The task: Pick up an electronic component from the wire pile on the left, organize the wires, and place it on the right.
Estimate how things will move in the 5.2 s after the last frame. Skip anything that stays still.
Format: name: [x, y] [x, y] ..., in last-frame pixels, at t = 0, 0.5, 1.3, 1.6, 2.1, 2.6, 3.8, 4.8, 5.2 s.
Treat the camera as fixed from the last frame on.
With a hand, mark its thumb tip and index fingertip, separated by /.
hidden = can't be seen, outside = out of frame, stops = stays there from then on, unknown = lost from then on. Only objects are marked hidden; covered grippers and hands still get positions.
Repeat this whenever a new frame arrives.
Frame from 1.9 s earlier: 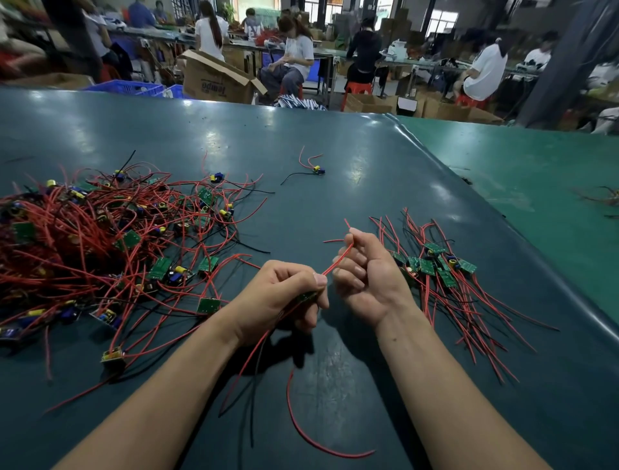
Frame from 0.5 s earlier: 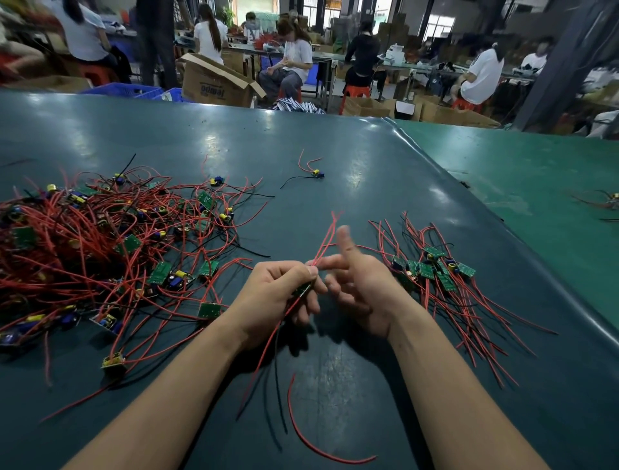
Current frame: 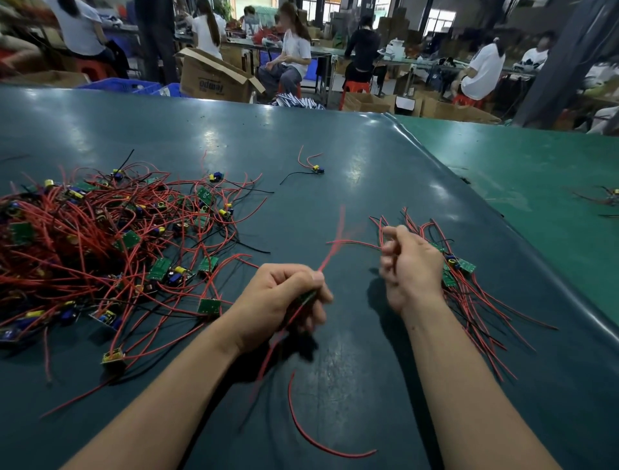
small circuit board with red and black wires: [304, 301] [314, 252] [510, 303] stops
small circuit board with red and black wires: hidden hidden hidden hidden [307, 239] [308, 242] [312, 252] [305, 247] [306, 256]
left hand: [331, 279]/[330, 304] [278, 225]/[305, 237] [203, 250]/[175, 253] [197, 224]/[189, 225] [339, 272]/[341, 252] [302, 256]/[303, 251] [310, 263]/[313, 252] [305, 258]/[300, 249] [305, 260]/[303, 255]
right hand: [392, 224]/[379, 234] [301, 254]/[298, 266] [336, 241]/[328, 246] [333, 241]/[325, 246] [310, 251]/[305, 237] [312, 250]/[305, 232] [313, 257]/[310, 248] [307, 249]/[306, 246] [305, 258]/[306, 250]

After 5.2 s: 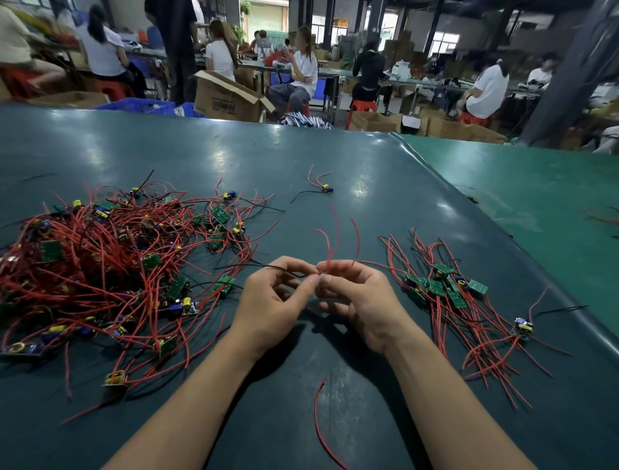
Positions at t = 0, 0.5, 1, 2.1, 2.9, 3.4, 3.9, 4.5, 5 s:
small circuit board with red and black wires: [318, 276] [309, 268] [323, 279] [313, 273] [312, 273] [302, 266] [322, 283] [319, 277] [319, 278]
left hand: [317, 280]/[315, 276] [299, 274]/[297, 260] [327, 288]/[323, 277] [317, 284]/[316, 280] [321, 282]/[316, 278] [311, 274]/[307, 269] [329, 293]/[326, 288] [326, 286]/[323, 282] [327, 287]/[326, 284]
right hand: [317, 278]/[318, 271] [330, 267]/[333, 258] [327, 260]/[326, 269] [338, 261]/[333, 256] [351, 255]/[352, 247] [333, 257]/[332, 274] [360, 256]/[343, 260] [380, 244]/[368, 251] [395, 246]/[392, 263]

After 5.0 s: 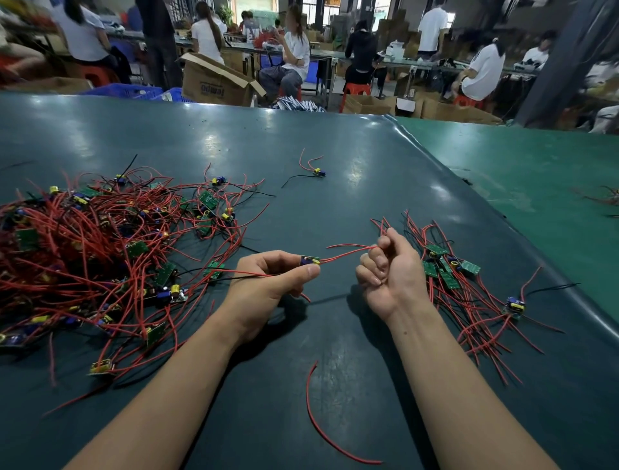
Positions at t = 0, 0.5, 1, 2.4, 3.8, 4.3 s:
small circuit board with red and black wires: [309, 262] [307, 259] [308, 259] [261, 231] [310, 271] [312, 273]
left hand: [317, 270]/[316, 267] [315, 268]/[312, 266] [318, 265]/[315, 266] [271, 228]/[250, 230] [308, 275]/[298, 283] [305, 269]/[290, 284]
right hand: [387, 228]/[383, 244] [391, 229]/[396, 243] [394, 225]/[375, 232] [332, 248]/[334, 232] [316, 245]/[316, 239] [322, 244]/[328, 232]

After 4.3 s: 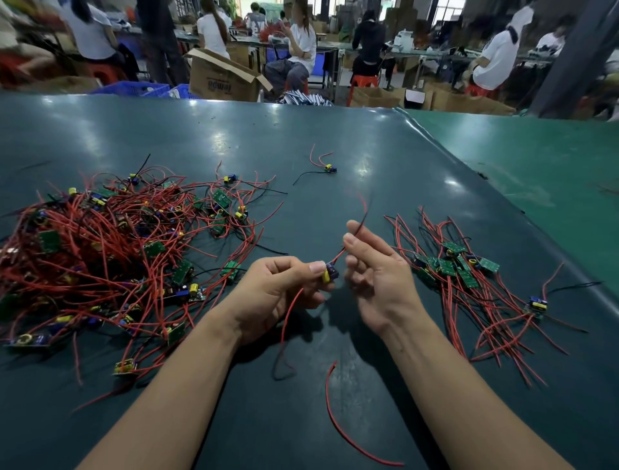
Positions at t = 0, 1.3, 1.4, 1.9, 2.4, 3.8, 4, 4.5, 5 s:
small circuit board with red and black wires: [329, 273] [326, 278] [326, 278] [318, 258] [335, 256] [426, 260] stops
small circuit board with red and black wires: [230, 270] [230, 270] [230, 270] [230, 270] hidden [234, 269] [215, 258] [244, 197] [324, 259]
left hand: [323, 270]/[308, 284] [320, 273]/[306, 282] [321, 276]/[305, 285] [316, 262]/[312, 266] [316, 266]/[319, 259] [246, 273]/[237, 259] [211, 210]/[213, 216] [232, 202]/[233, 199] [314, 249]/[317, 250]
right hand: [339, 243]/[344, 231] [337, 247]/[326, 252] [338, 249]/[328, 253] [395, 214]/[380, 232] [337, 245]/[338, 279] [333, 256]/[328, 278] [332, 256]/[327, 278] [331, 251]/[326, 271] [336, 240]/[325, 283]

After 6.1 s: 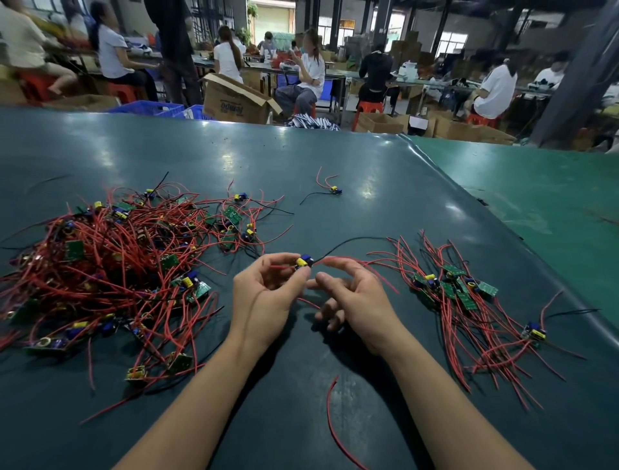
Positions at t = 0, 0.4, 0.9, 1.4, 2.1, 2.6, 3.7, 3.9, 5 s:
small circuit board with red and black wires: [304, 262] [289, 237] [273, 211] stops
small circuit board with red and black wires: hidden hidden hidden hidden [304, 253] [317, 280] [327, 277] [321, 273] [321, 275]
left hand: [307, 271]/[300, 261] [287, 210]/[288, 211] [177, 247]/[171, 242] [130, 225]/[143, 221] [313, 258]/[307, 241] [315, 275]/[313, 272] [329, 287]/[322, 278] [324, 282]/[315, 271] [323, 287]/[307, 279]
right hand: [317, 274]/[319, 262] [326, 272]/[322, 276] [324, 275]/[319, 282] [323, 274]/[317, 281] [332, 261]/[315, 266] [319, 277]/[321, 278] [340, 259]/[339, 275] [341, 257]/[333, 271] [369, 249]/[371, 263]

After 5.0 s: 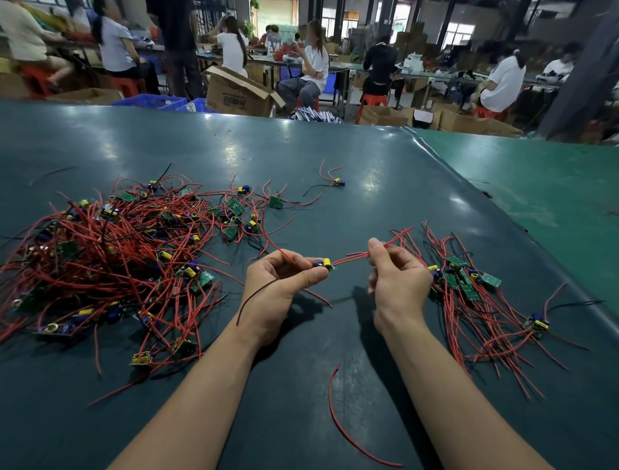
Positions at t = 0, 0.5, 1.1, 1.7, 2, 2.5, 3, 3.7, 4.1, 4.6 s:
small circuit board with red and black wires: [323, 265] [324, 264] [326, 265] [323, 261] [279, 244] [328, 292] [325, 295] [329, 295] [319, 287] [308, 262]
left hand: [326, 276]/[309, 268] [326, 276]/[311, 269] [329, 277]/[316, 271] [326, 273]/[311, 267] [274, 233]/[276, 231] [342, 268]/[337, 281] [340, 274]/[332, 292] [340, 275]/[338, 293] [328, 265]/[340, 282] [304, 246]/[305, 251]
right hand: [372, 239]/[373, 253] [400, 237]/[392, 246] [415, 234]/[407, 237] [384, 240]/[378, 245] [337, 263]/[339, 281] [331, 255]/[316, 265] [358, 244]/[376, 256] [337, 258]/[330, 265] [391, 230]/[378, 244] [308, 286]/[306, 299]

